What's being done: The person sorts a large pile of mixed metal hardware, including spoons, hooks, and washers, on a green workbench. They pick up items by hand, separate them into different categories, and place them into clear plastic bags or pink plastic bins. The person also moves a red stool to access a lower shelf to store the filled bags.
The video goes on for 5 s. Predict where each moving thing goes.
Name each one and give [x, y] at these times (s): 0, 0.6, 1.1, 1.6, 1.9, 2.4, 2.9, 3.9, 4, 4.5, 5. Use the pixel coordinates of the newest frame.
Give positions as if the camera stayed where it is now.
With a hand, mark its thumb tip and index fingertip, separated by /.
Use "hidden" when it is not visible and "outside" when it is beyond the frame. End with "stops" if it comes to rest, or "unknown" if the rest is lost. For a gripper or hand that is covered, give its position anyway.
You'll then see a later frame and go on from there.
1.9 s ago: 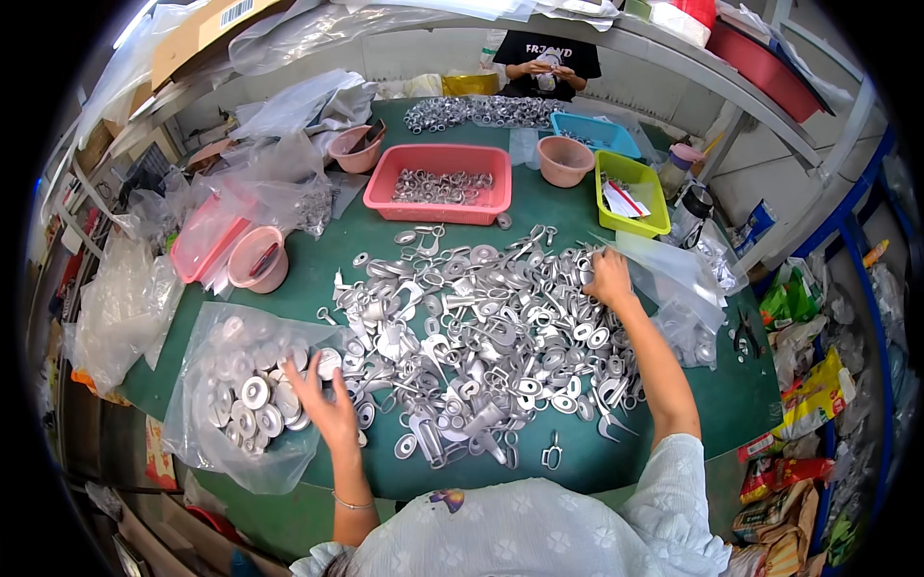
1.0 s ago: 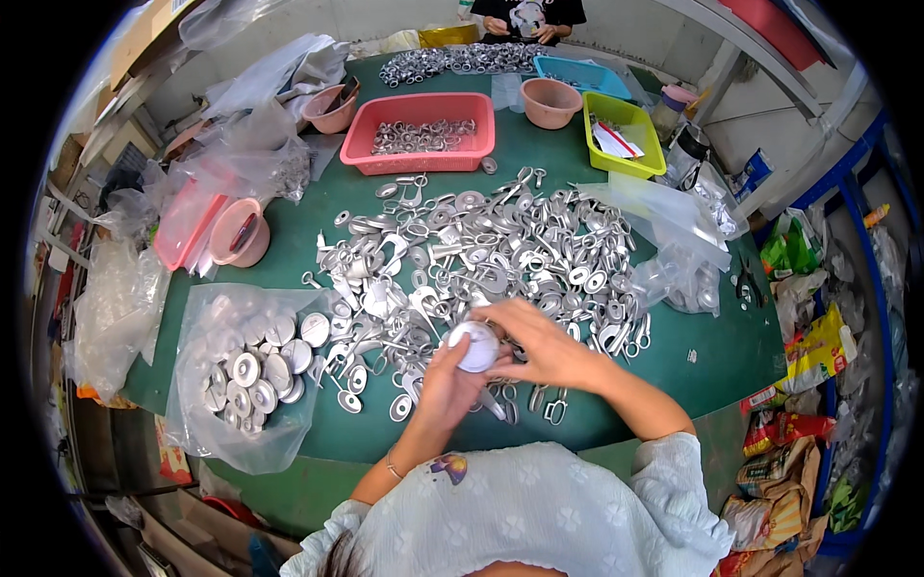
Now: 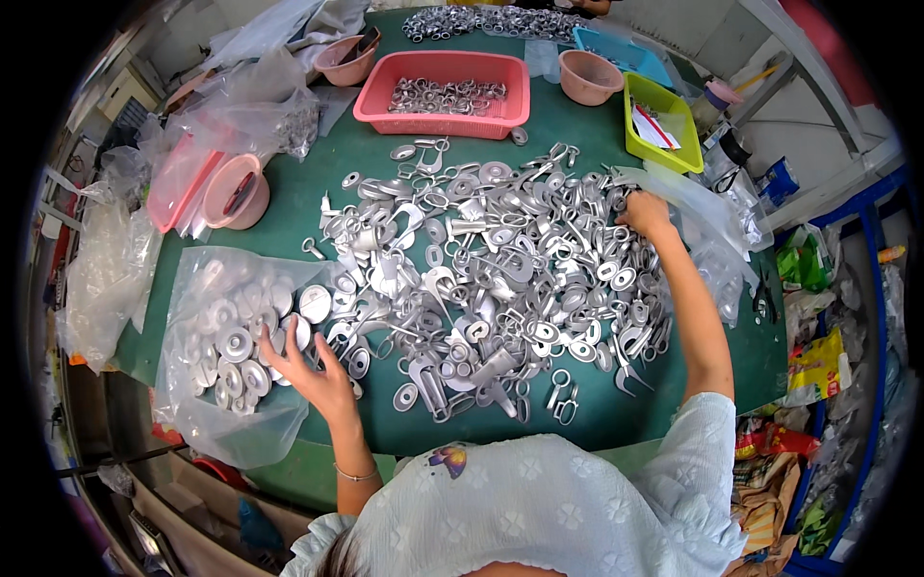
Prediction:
round silver metal disc: hidden [626, 204] [622, 206] [565, 248] [432, 353] [232, 350] stops
round silver metal disc: hidden hidden hidden hidden hidden hidden hidden [469, 268] [433, 322] [292, 336] [292, 336]
left hand: [315, 338]/[294, 318] [379, 349]/[372, 325] [398, 366]/[394, 343] [436, 351]/[444, 322] [401, 343]/[423, 321] [259, 358]/[247, 339] [302, 354]/[294, 336] [412, 335]/[415, 307] [422, 332]/[430, 306] [299, 359]/[277, 345] [319, 351]/[309, 333]
right hand: [618, 224]/[630, 208] [623, 213]/[637, 201] [616, 211]/[627, 208] [581, 240]/[583, 239] [475, 361]/[458, 338] [533, 209]/[526, 190] [522, 202]/[530, 192] [475, 265]/[467, 253] [439, 319]/[430, 307] [502, 212]/[518, 199] [490, 237]/[490, 220]

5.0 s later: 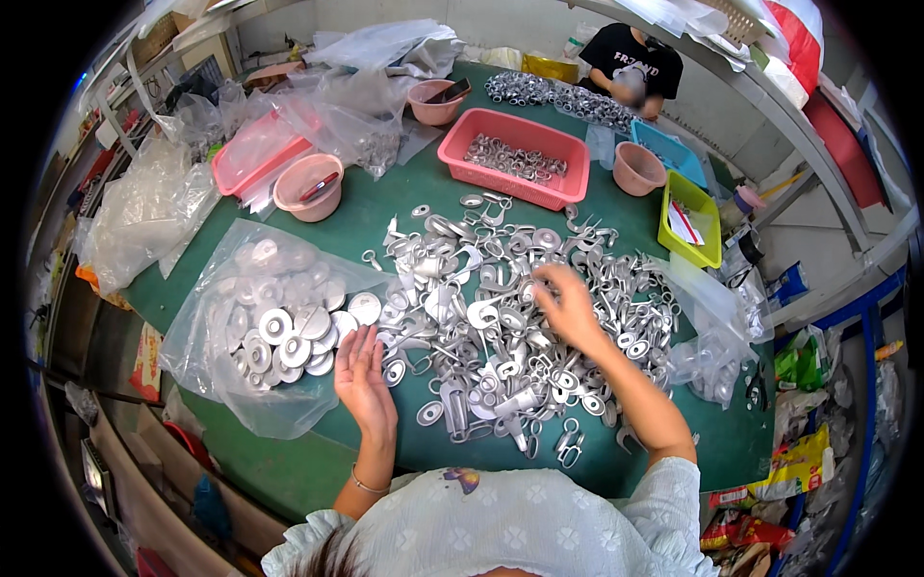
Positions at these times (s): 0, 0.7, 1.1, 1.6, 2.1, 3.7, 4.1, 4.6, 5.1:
round silver metal disc: hidden [558, 262] [564, 248] [573, 258] [427, 331] [313, 330] [287, 328] stops
left hand: [361, 349]/[354, 332] [388, 355]/[386, 339] [388, 358]/[385, 340] [432, 358]/[431, 337] [423, 347]/[437, 332] [316, 334]/[305, 309] [286, 334]/[276, 314] [369, 346]/[365, 324] [470, 357]/[477, 335]
right hand: [536, 290]/[538, 277] [554, 270]/[569, 252] [552, 263]/[563, 244] [571, 268]/[579, 245] [530, 281]/[532, 266] [466, 316]/[469, 293] [421, 280]/[410, 249] [473, 295]/[464, 279] [449, 259]/[437, 215]

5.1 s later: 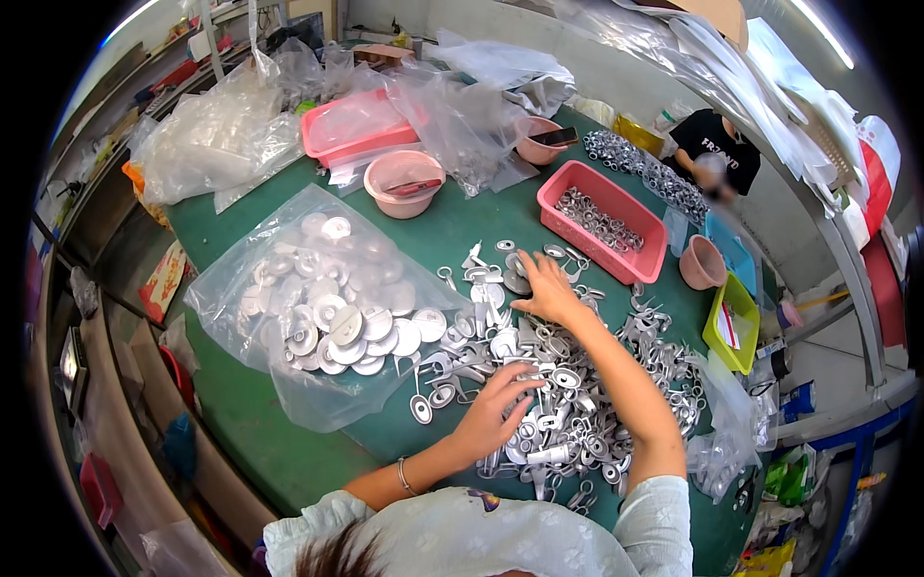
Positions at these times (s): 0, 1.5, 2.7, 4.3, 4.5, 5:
small stack of silver metal discs: [518, 274] [491, 371] [304, 281] hidden hidden hidden
round silver metal disc: hidden hidden hidden [492, 365] [475, 400] [330, 311]
left hand: [526, 403]/[541, 385] [466, 362]/[489, 340] [306, 287]/[287, 265] [470, 399]/[473, 374] [463, 396]/[473, 392] [348, 326]/[318, 300]
right hand: [520, 301]/[522, 256] [509, 355]/[493, 360] [501, 404]/[493, 377] [522, 347]/[530, 342] [500, 385]/[504, 379] [519, 336]/[509, 317]

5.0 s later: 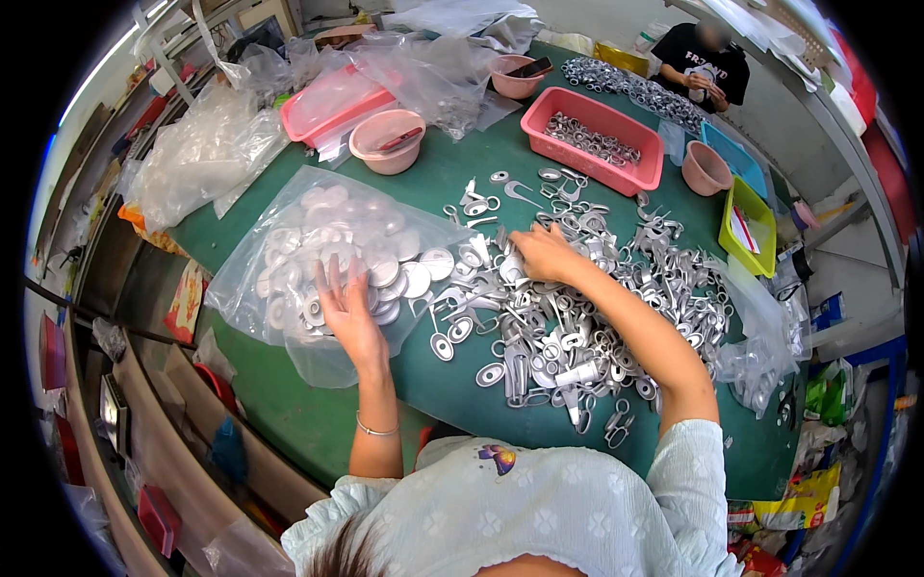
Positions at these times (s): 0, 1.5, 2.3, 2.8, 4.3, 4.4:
round silver metal disc: [514, 267] [475, 307] [333, 272] hidden hidden hidden
left hand: [355, 277]/[324, 261] [469, 315]/[471, 300] [330, 291]/[312, 281] [317, 282]/[306, 273] [540, 402]/[565, 384] [538, 402]/[564, 384]
right hand: [530, 262]/[516, 245] [568, 313]/[567, 286] [618, 359]/[606, 340] [665, 379]/[668, 365] [674, 380]/[687, 367] [672, 357]/[692, 339]

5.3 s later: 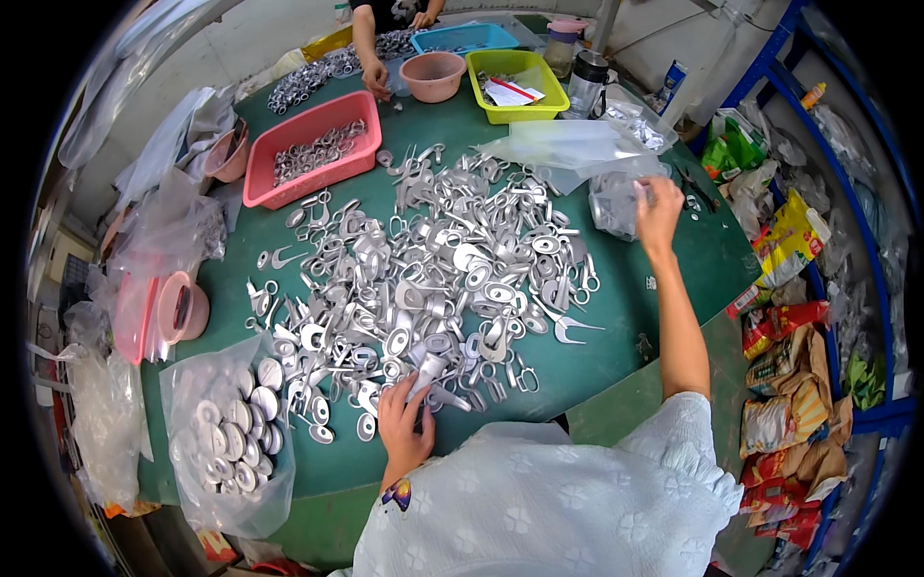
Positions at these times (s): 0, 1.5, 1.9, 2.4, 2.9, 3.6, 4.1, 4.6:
flat gray metal disc with a seam: hidden [617, 235] [605, 277] [591, 285] [511, 318] [447, 384] [463, 385] [681, 270]
left hand: [425, 409]/[427, 388] [423, 408]/[426, 388] [421, 408]/[424, 388] [421, 407]/[424, 388] [433, 404]/[433, 387] [433, 411]/[407, 365] [429, 379]/[440, 352] [436, 375]/[438, 354]
right hand: [634, 191]/[637, 186] [615, 252]/[618, 243] [613, 296]/[602, 293] [601, 310]/[591, 300] [525, 334]/[514, 331] [468, 396]/[447, 401] [491, 377]/[479, 375] [686, 267]/[697, 269]

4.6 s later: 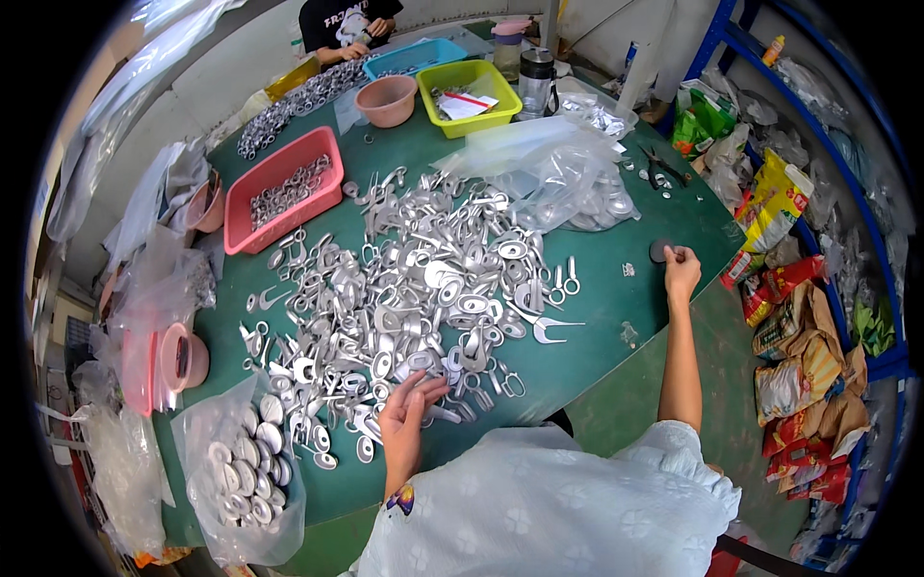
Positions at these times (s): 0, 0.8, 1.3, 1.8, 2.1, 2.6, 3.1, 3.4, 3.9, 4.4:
right hand: [664, 247]/[676, 247] [613, 167]/[614, 164] [589, 209]/[580, 195] [582, 228]/[590, 208] [564, 221]/[587, 186] [579, 211]/[586, 183] [576, 207]/[578, 193] [574, 205]/[578, 191] [591, 204]/[597, 195] [585, 196]/[576, 176]

